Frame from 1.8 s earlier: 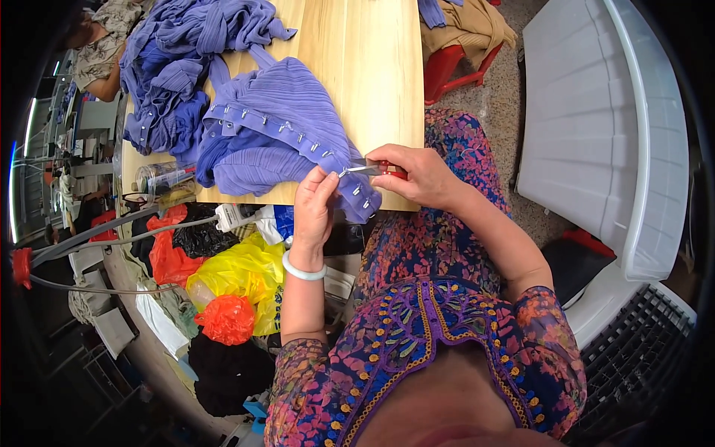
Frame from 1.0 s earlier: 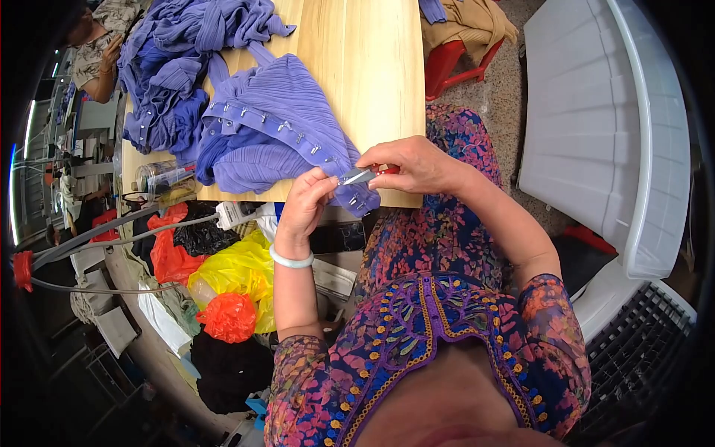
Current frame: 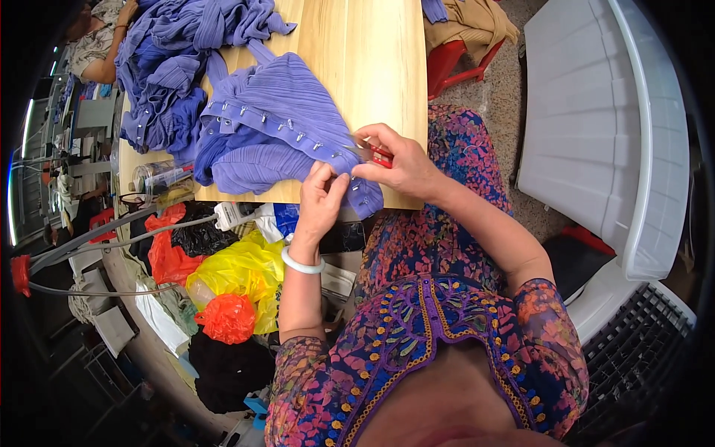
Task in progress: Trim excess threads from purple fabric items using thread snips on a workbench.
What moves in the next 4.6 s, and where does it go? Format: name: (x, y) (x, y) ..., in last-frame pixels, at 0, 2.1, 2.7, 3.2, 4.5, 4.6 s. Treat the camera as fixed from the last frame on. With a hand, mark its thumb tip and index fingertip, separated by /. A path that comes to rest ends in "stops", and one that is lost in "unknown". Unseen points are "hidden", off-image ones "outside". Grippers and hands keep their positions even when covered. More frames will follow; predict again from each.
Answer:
red-handled thread snips: (371, 154) (377, 159) (369, 165) (373, 161) (389, 165) (387, 166)
left hand: (346, 175)/(348, 169) (329, 163)/(333, 151) (329, 166)/(332, 152) (333, 170)/(338, 153) (325, 167)/(340, 158) (324, 168)/(338, 160)
right hand: (358, 170)/(360, 139) (371, 171)/(377, 146) (366, 178)/(368, 162) (367, 171)/(370, 160) (385, 182)/(386, 151) (383, 184)/(384, 152)

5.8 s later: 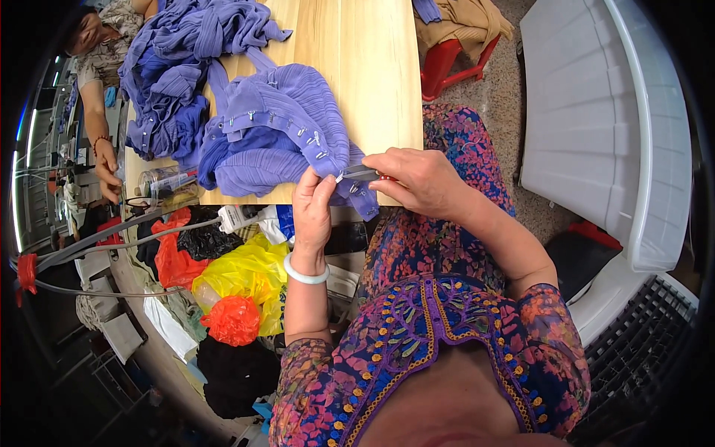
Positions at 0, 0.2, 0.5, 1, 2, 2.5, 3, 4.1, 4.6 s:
red-handled thread snips: (372, 173) (374, 172) (378, 163) (384, 148) (381, 140) (372, 156) (398, 140) (384, 160) (376, 165)
left hand: (330, 177)/(338, 158) (331, 176)/(339, 158) (334, 176)/(342, 160) (333, 172)/(343, 156) (336, 165)/(349, 153) (342, 167)/(353, 161) (324, 166)/(336, 150) (331, 162)/(342, 158) (323, 165)/(329, 158)

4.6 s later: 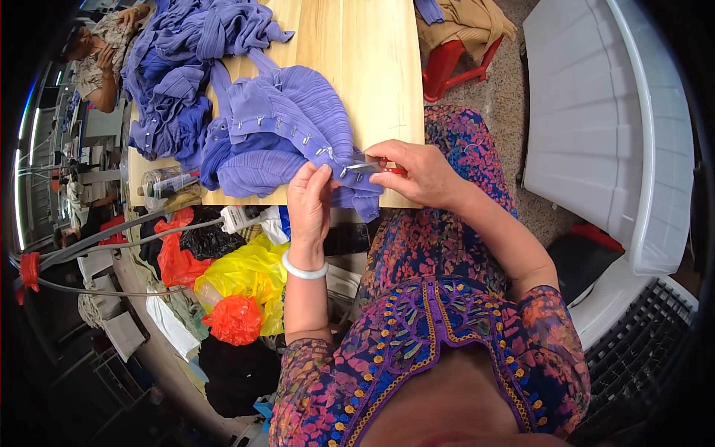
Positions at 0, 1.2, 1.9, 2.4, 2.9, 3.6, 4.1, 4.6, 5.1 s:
red-handled thread snips: (378, 167) (373, 166) (372, 164) (371, 163) (378, 152) (366, 152) (370, 163) stops
left hand: (325, 167)/(331, 159) (331, 166)/(337, 168) (333, 168)/(336, 176) (335, 168)/(341, 169) (339, 171)/(346, 169) (342, 172)/(345, 172) (318, 168)/(328, 159) (324, 167)/(333, 165) (325, 168)/(335, 164)
right hand: (378, 177)/(372, 152) (377, 175)/(370, 158) (375, 176)/(368, 162) (371, 175)/(365, 154) (368, 164)/(367, 146) (355, 168)/(350, 143) (369, 176)/(365, 152) (370, 176)/(364, 159) (370, 180)/(362, 160)

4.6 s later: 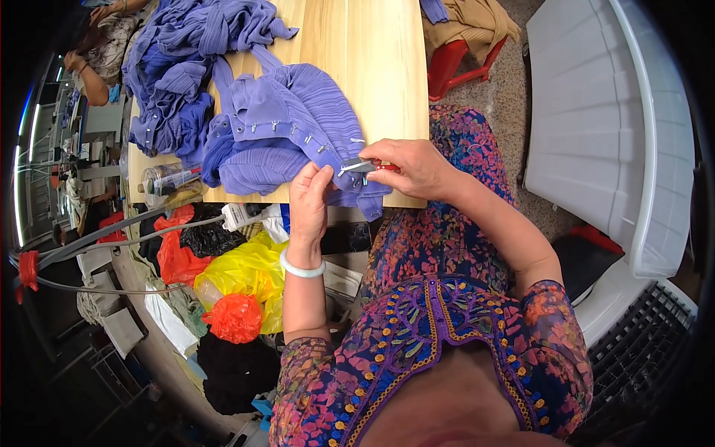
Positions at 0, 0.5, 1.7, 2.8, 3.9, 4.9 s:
red-handled thread snips: (372, 165) (372, 166) (367, 145) (360, 161) (363, 141) (368, 150)
left hand: (328, 166)/(337, 164) (329, 166)/(339, 163) (342, 172)/(351, 162) (322, 167)/(328, 152) (336, 169)/(344, 157) (329, 165)/(335, 149)
right hand: (374, 175)/(368, 157) (374, 179)/(366, 159) (357, 162)/(356, 135) (356, 175)/(358, 158) (354, 155)/(354, 141) (356, 164)/(351, 137)

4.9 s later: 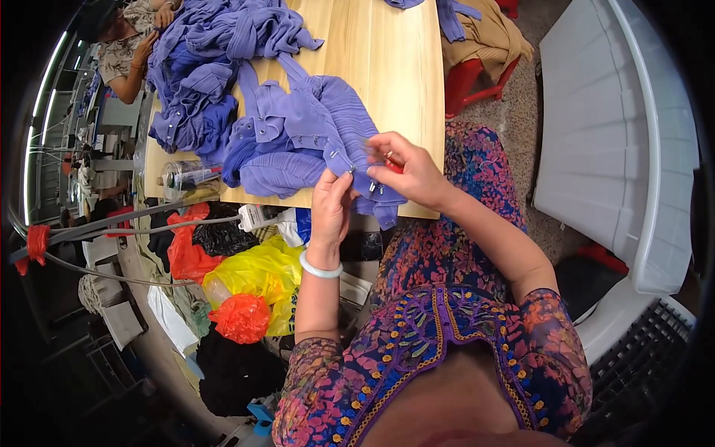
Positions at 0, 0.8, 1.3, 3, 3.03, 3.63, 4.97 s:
red-handled thread snips: (385, 160) (385, 181) (382, 173) (394, 154) (393, 154) (394, 167) (379, 170)
left hand: (348, 173)/(354, 158) (332, 170)/(341, 166) (331, 171)/(340, 166) (352, 176)/(362, 171) (354, 177)/(363, 172) (346, 168)/(363, 161) (335, 178)/(332, 175)
right hand: (373, 173)/(369, 147) (376, 195)/(373, 171) (378, 189)/(377, 168) (382, 163)/(384, 148) (380, 164)/(382, 147) (378, 179)/(372, 158) (380, 181)/(379, 160)

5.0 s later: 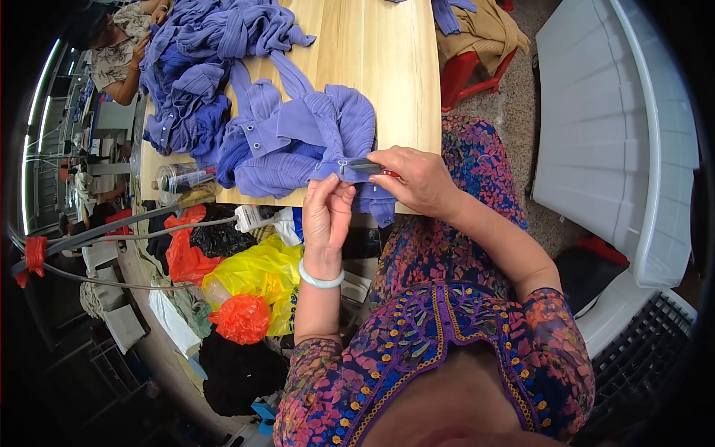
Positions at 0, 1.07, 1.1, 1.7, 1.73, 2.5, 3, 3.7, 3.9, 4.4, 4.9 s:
red-handled thread snips: (377, 168) (379, 169) (379, 169) (377, 171) (377, 171) (373, 162) (392, 141) (383, 147) (381, 155) (373, 162) (377, 160)
left hand: (331, 176)/(329, 174) (337, 177)/(334, 178) (337, 177)/(334, 178) (341, 178)/(338, 180) (341, 178)/(338, 180) (338, 179)/(339, 163) (330, 181)/(332, 168) (352, 180)/(345, 158) (353, 182)/(345, 160) (364, 187)/(365, 174) (327, 175)/(332, 180)
right hand: (378, 179)/(376, 158) (383, 178)/(380, 160) (383, 178)/(380, 159) (379, 180)/(376, 162) (380, 180)/(376, 162) (362, 174)/(357, 151) (375, 156)/(370, 141) (367, 157)/(369, 136) (369, 169)/(373, 143) (366, 177)/(360, 150) (371, 174)/(374, 146)

